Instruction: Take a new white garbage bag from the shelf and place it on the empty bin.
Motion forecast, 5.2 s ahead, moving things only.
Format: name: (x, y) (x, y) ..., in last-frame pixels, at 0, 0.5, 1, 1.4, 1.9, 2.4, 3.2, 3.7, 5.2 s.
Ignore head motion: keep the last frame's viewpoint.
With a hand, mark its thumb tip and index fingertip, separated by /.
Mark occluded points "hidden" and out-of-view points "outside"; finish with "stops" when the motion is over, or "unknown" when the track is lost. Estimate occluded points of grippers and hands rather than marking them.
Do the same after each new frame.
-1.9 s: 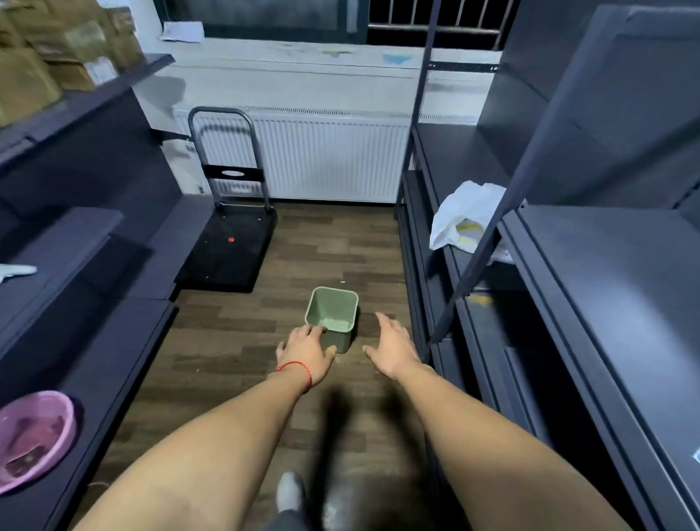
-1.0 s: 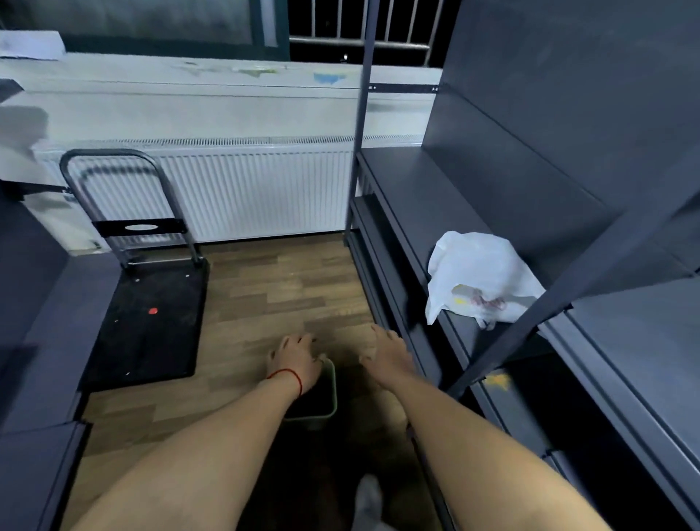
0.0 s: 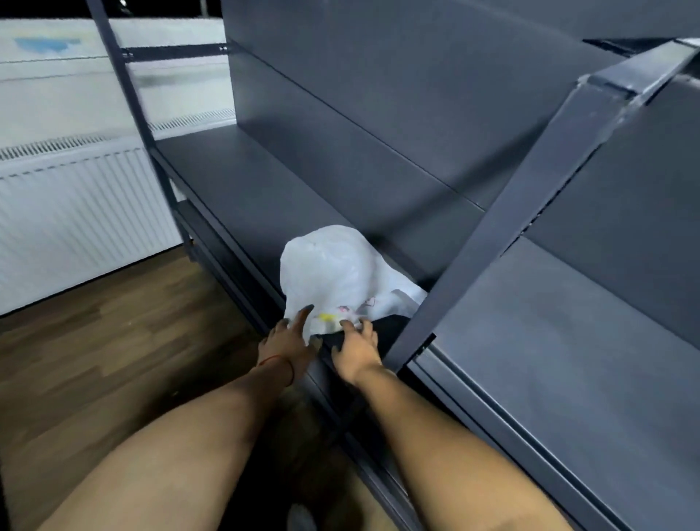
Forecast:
white plastic bag: (341, 280) (321, 288) (199, 352) (143, 465) (167, 483) (186, 478) (195, 478) (201, 480) (182, 477)
left hand: (321, 336)/(309, 305) (281, 332)/(262, 317) (124, 393)/(97, 388) (55, 509)/(28, 520) (117, 508)/(92, 512) (154, 494)/(140, 499) (177, 487)/(161, 487) (186, 493)/(168, 488) (176, 510)/(171, 481)
right hand: (338, 346)/(343, 320) (325, 342)/(328, 318) (268, 372)/(262, 352) (176, 429)/(185, 411) (194, 452)/(183, 431) (206, 451)/(205, 427) (195, 480)/(193, 447) (197, 484)/(198, 458) (195, 481)/(185, 475)

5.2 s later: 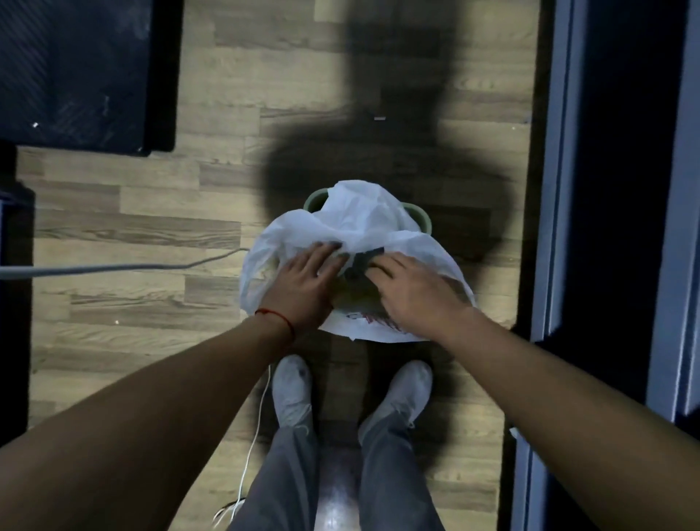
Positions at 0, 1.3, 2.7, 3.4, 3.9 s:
white plastic bag: (357, 257) (362, 256) (368, 255) (372, 267) (369, 263)
left hand: (331, 298)/(343, 253) (341, 179)/(341, 176) (332, 218)/(321, 226) (326, 326)/(319, 262) (309, 337)/(297, 270)
right hand: (377, 291)/(366, 265) (387, 234)/(391, 200) (415, 187)/(410, 204) (401, 342)/(423, 277) (406, 330)/(440, 267)

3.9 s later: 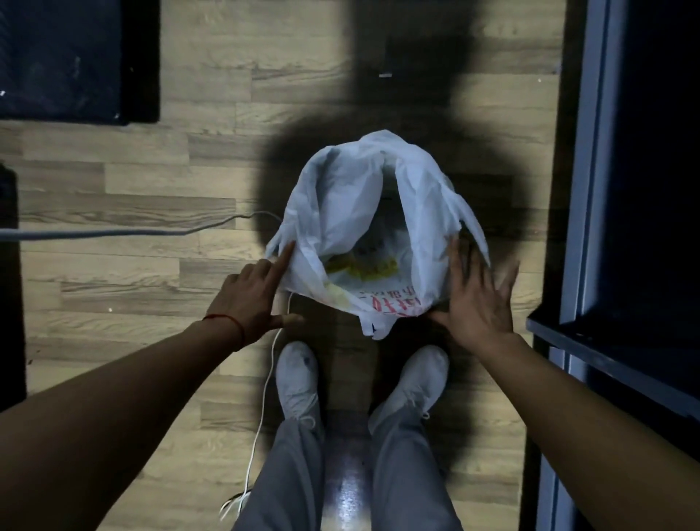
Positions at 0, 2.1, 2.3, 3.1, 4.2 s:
white plastic bag: (374, 233) hidden (382, 231) (383, 223) (365, 246)

